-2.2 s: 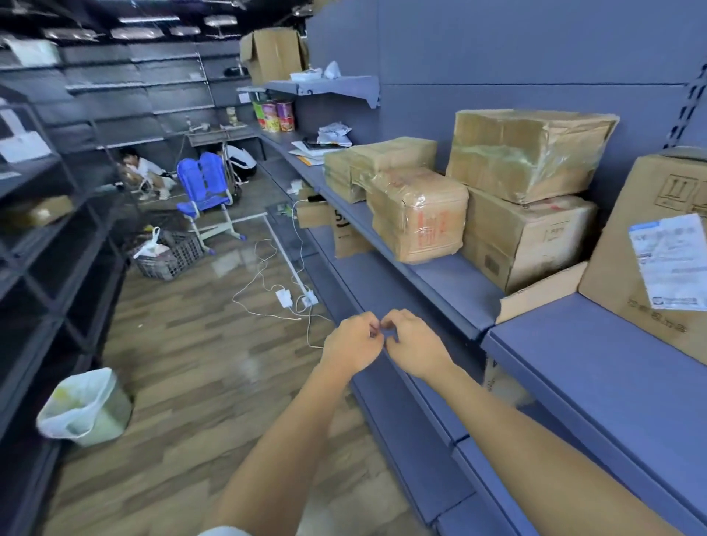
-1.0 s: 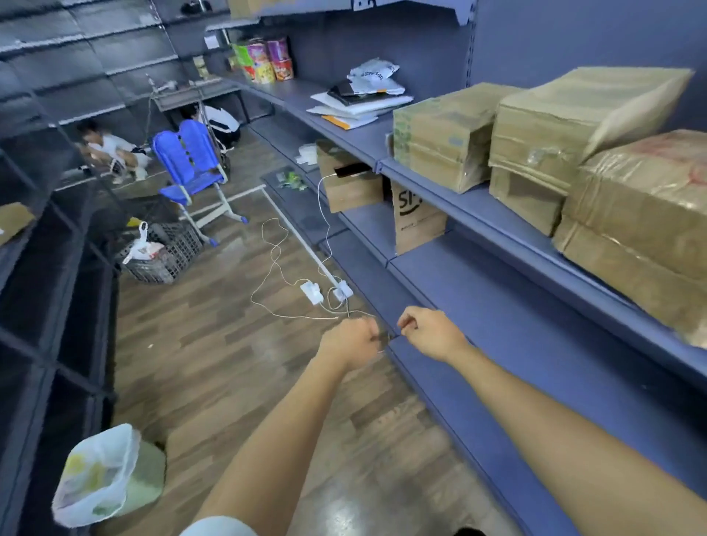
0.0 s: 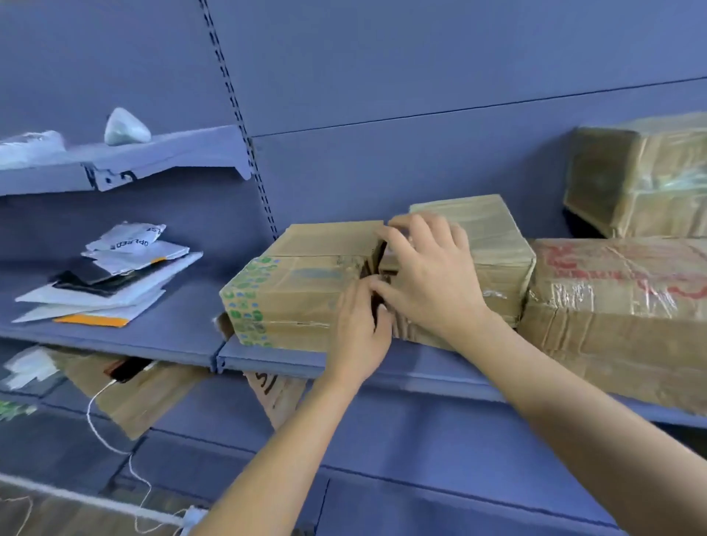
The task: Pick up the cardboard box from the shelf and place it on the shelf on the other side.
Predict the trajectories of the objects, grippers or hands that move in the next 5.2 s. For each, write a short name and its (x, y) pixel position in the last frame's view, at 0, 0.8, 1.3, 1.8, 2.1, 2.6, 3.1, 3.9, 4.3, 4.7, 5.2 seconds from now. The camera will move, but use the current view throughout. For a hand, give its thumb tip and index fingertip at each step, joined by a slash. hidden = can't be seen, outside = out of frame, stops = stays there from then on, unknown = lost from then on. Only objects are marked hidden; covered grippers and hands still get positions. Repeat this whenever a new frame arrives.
worn brown cardboard box with white label: (466, 250) (471, 227) (459, 236) (488, 217) outside outside hidden hidden hidden hidden hidden
left hand: (381, 304)/(383, 284) (372, 266)/(373, 248) (362, 240)/(408, 232) (396, 255)/(428, 232) (498, 217)/(531, 172) outside unknown
right hand: (378, 278)/(392, 238) (511, 189)/(508, 228) (519, 245)/(457, 248) (482, 290)/(555, 240) outside unknown

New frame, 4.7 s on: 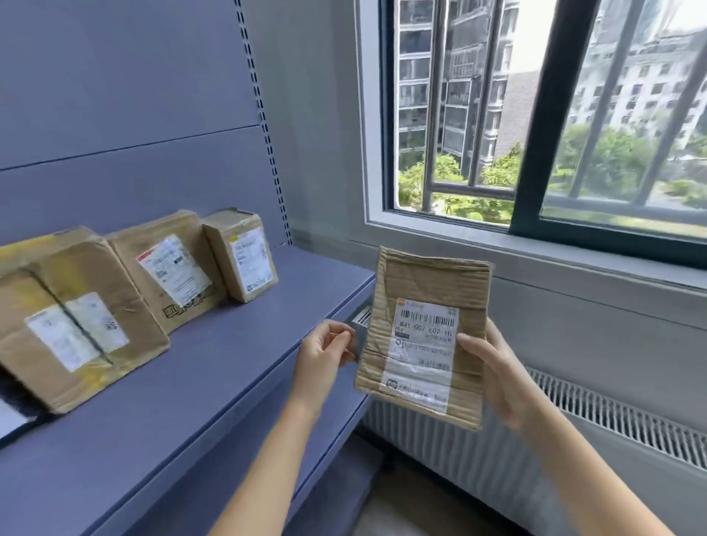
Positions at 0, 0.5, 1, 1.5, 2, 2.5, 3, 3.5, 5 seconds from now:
worn brown cardboard box with white label: (425, 336) (352, 256) (317, 241) (299, 229) (283, 232) (280, 229) (282, 228) (296, 213) hidden
left hand: (345, 335)/(355, 338) (305, 267)/(313, 259) (290, 255)/(292, 242) (277, 233)/(252, 212) (254, 211)/(253, 208) (250, 215)/(253, 211) (252, 216)/(254, 213) (262, 221)/(238, 200) unknown
right hand: (453, 340)/(452, 308) (367, 250)/(368, 223) (340, 245)/(325, 216) (318, 237)/(300, 210) (304, 239)/(287, 210) (298, 236)/(283, 210) (299, 235)/(284, 209) (296, 203)/(284, 185) unknown

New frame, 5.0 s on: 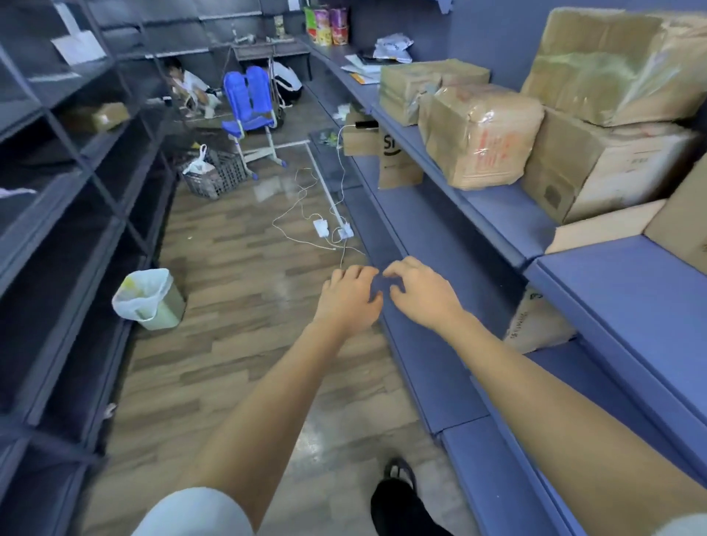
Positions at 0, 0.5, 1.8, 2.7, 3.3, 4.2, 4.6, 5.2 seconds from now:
cardboard box with green and blue pattern: (408, 92) (408, 92) (408, 92) (408, 92) (403, 86) (387, 63) (392, 51) (376, 79)
left hand: (376, 292)/(376, 269) (339, 214)/(335, 204) (389, 101)/(399, 96) (433, 70)/(440, 73) (426, 66)/(434, 66) (378, 55)/(406, 42) (375, 22)/(391, 36) (400, 70)/(398, 80)
right hand: (394, 281)/(384, 270) (356, 205)/(346, 202) (409, 83)/(412, 78) (421, 106)/(451, 90) (394, 88)/(429, 60) (388, 33)/(418, 12) (385, 27)/(422, 23) (351, 43)/(390, 49)

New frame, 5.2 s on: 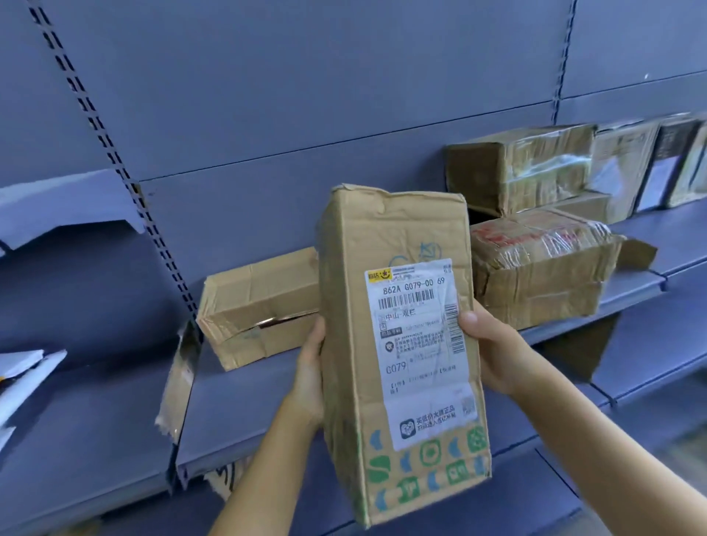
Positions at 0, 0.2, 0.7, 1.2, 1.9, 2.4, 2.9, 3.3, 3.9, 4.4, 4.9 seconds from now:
cardboard box with green and blue pattern: (407, 348) (539, 345) outside outside outside outside (674, 227) (653, 218) (600, 215) (574, 211) (567, 212)
left hand: (335, 315)/(367, 324) (414, 313)/(428, 316) outside outside outside outside outside outside (676, 190)/(701, 171) (645, 193)/(654, 185) (654, 203)/(612, 187)
right hand: (449, 321)/(404, 279) (642, 329)/(550, 276) outside unknown

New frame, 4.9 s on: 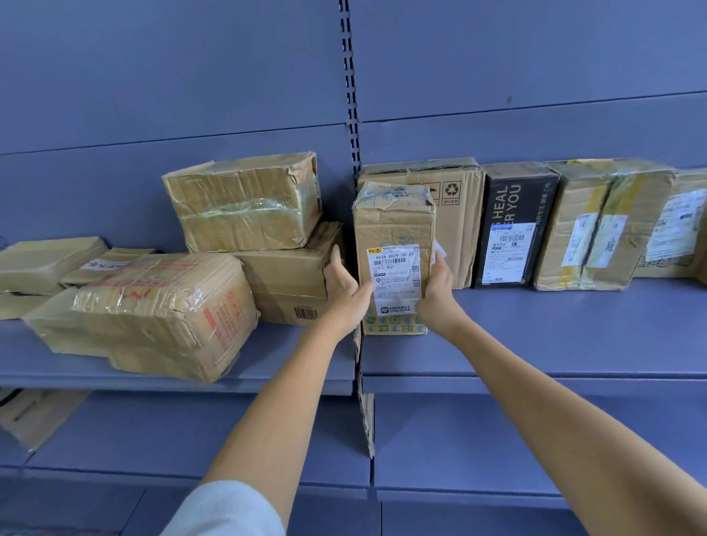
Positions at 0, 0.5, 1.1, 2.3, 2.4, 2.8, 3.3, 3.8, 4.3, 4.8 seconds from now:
cardboard box with green and blue pattern: (394, 261) (378, 271) stops
plain cardboard box with red-marked white label: (44, 272) (44, 272) (44, 272) (44, 272) (44, 272) (44, 272) (44, 272) (44, 272) (40, 275) outside
left hand: (369, 283)/(339, 249) (290, 326)/(254, 292) (92, 432)/(59, 397) (1, 300)/(14, 291) (28, 291)/(42, 284) (40, 286)/(52, 273) (39, 310)/(33, 273) (44, 313)/(42, 282) (42, 307)/(57, 275) outside
right hand: (419, 303)/(420, 248) (323, 336)/(315, 299) (122, 438)/(104, 404) (29, 260)/(51, 246) (63, 247)/(85, 237) (83, 278)/(104, 274) (85, 281)/(101, 276) (87, 280)/(101, 277) (90, 280)/(101, 275) (89, 279)/(103, 271)

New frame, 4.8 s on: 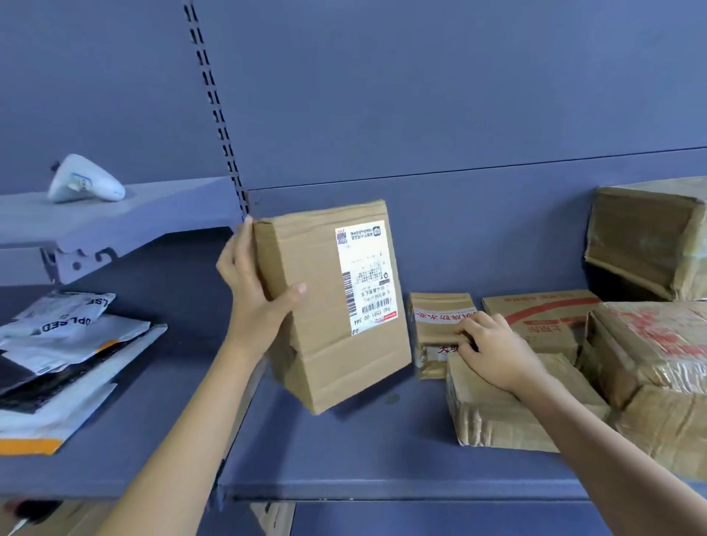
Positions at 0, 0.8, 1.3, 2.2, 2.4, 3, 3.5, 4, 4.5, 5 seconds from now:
plain cardboard box with red-marked white label: (334, 304) (337, 280) (387, 286) (400, 428) (362, 412) outside hidden hidden hidden hidden
left hand: (308, 284)/(252, 218) (280, 304)/(220, 269) (289, 355)/(282, 332) outside/(330, 430) (232, 535)/(297, 422) (378, 493)/(417, 495) outside unknown
right hand: (461, 336)/(457, 324) (396, 393)/(431, 322) (480, 324)/(478, 259) (466, 327)/(435, 312) (436, 396)/(433, 298) outside unknown

